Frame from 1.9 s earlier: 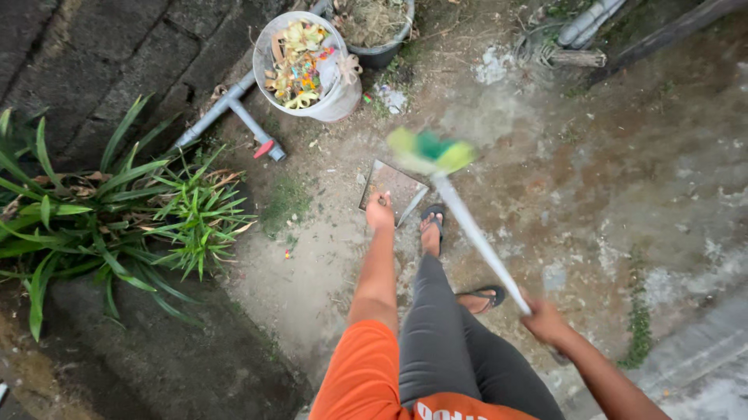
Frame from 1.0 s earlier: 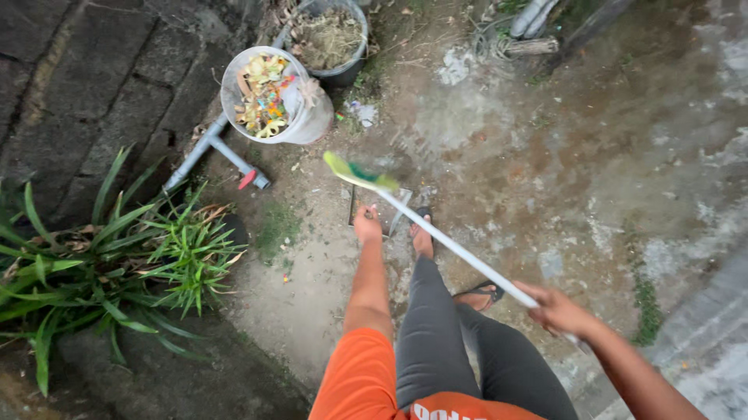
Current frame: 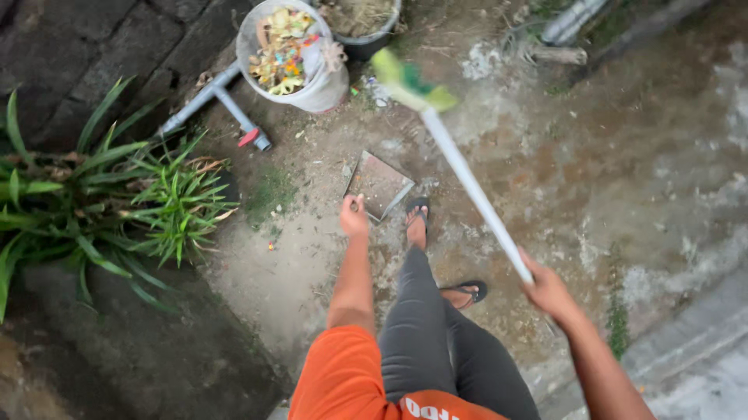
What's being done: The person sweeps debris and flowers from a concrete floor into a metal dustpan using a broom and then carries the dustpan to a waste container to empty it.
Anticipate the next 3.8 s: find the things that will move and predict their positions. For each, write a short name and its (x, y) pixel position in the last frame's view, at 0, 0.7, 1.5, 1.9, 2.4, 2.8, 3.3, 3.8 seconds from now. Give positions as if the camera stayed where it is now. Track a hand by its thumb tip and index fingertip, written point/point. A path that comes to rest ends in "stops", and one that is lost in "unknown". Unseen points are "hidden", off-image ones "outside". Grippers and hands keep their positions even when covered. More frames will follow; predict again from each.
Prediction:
green broom with white handle: (458, 166) (439, 241) (736, 306) outside outside outside outside outside
long-handled metal dustpan: (379, 186) (368, 199) (595, 209) outside outside outside outside outside
left hand: (362, 193)/(357, 195) (349, 202)/(347, 202) (550, 187)/(544, 188) outside outside outside outside outside
right hand: (519, 279)/(518, 248) (550, 381)/(541, 340) (714, 382)/(713, 387) outside outside outside outside outside

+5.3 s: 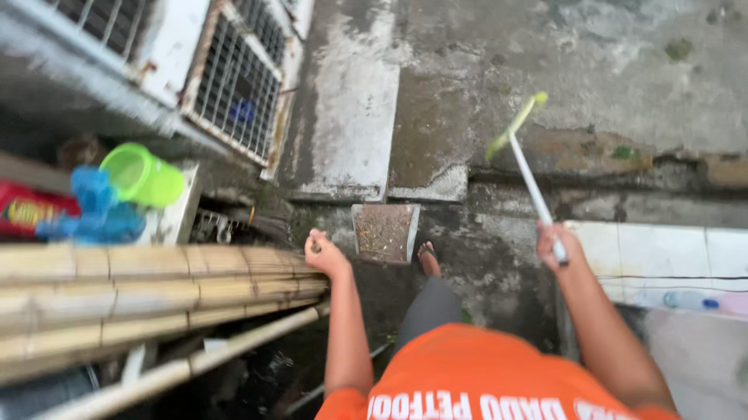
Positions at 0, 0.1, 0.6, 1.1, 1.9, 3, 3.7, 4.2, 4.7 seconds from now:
green broom with white handle: (528, 175) (524, 149) (568, 118) (580, 45) outside outside outside outside outside
long-handled metal dustpan: (385, 232) (380, 215) (384, 116) (444, 20) outside outside outside outside outside
left hand: (314, 231)/(325, 235) (318, 197)/(327, 202) (332, 79)/(338, 85) outside outside outside outside outside outside
right hand: (544, 216)/(538, 217) (543, 189)/(532, 187) (576, 140)/(571, 141) (555, 58)/(556, 61) outside outside outside outside outside

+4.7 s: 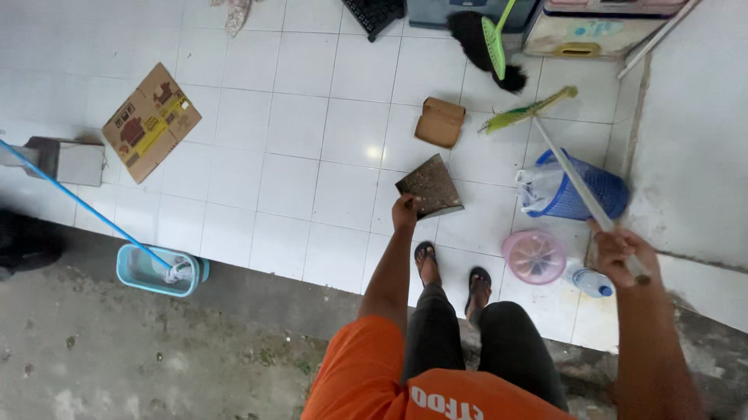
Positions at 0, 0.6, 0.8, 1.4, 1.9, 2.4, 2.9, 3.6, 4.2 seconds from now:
green broom with white handle: (567, 166) (521, 87) (508, 74) (486, 74) (481, 80) (441, 97) (414, 98) (467, 83) (524, 91)
blue mesh wastebasket: (575, 189) (575, 189) (575, 189) (578, 185) (539, 187) (441, 179) (460, 174) (572, 163) (558, 176)
white plastic bag: (540, 187) (540, 187) (540, 187) (537, 179) (491, 186) (428, 193) (413, 203) (429, 175) (429, 175)
left hand: (421, 195)/(415, 194) (425, 174)/(417, 154) (474, 131)/(470, 108) (466, 81)/(464, 80) (468, 84)/(466, 84) (459, 96)/(458, 95) (447, 96)/(446, 100) (473, 85)/(471, 82) (528, 108)/(527, 100)
right hand: (612, 216)/(588, 214) (523, 79)/(522, 85) (477, 75)/(476, 75) (562, 202)/(550, 189) (510, 214)/(510, 207) (454, 208)/(447, 202) (447, 199)/(442, 193) (525, 182)/(509, 175) (574, 180)/(578, 177)

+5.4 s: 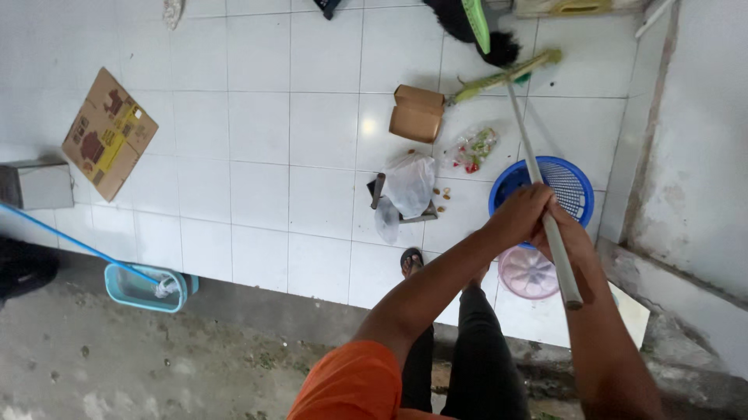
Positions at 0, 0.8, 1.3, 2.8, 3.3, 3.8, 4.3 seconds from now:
green broom with white handle: (529, 157) (468, 227) (426, 264) (416, 202) (474, 216) (409, 263) (412, 247)
long-handled metal dustpan: (403, 198) (367, 204) (356, 211) (332, 212) (329, 201) (328, 211) (308, 225)
brown cardboard food box: (417, 113) (389, 118) (368, 124) (374, 195) (381, 187) (352, 178) (345, 191)
white plastic bag: (408, 184) (408, 184) (370, 191) (370, 204) (368, 197) (345, 197) (342, 217)
clear bag of red and green scraps: (471, 148) (407, 186) (376, 220) (386, 230) (387, 237) stops
left hand: (545, 214)/(550, 195) (406, 185)/(397, 182) (376, 199)/(372, 203) (328, 196)/(325, 198) (343, 220)/(340, 225) (354, 218)/(354, 220) (327, 256)/(327, 255)
right hand: (553, 194)/(531, 196) (506, 307)/(508, 301) (476, 365)/(481, 346) (498, 257)/(494, 230) (520, 320)/(525, 288) (480, 360)/(480, 329) (537, 323)/(518, 289)

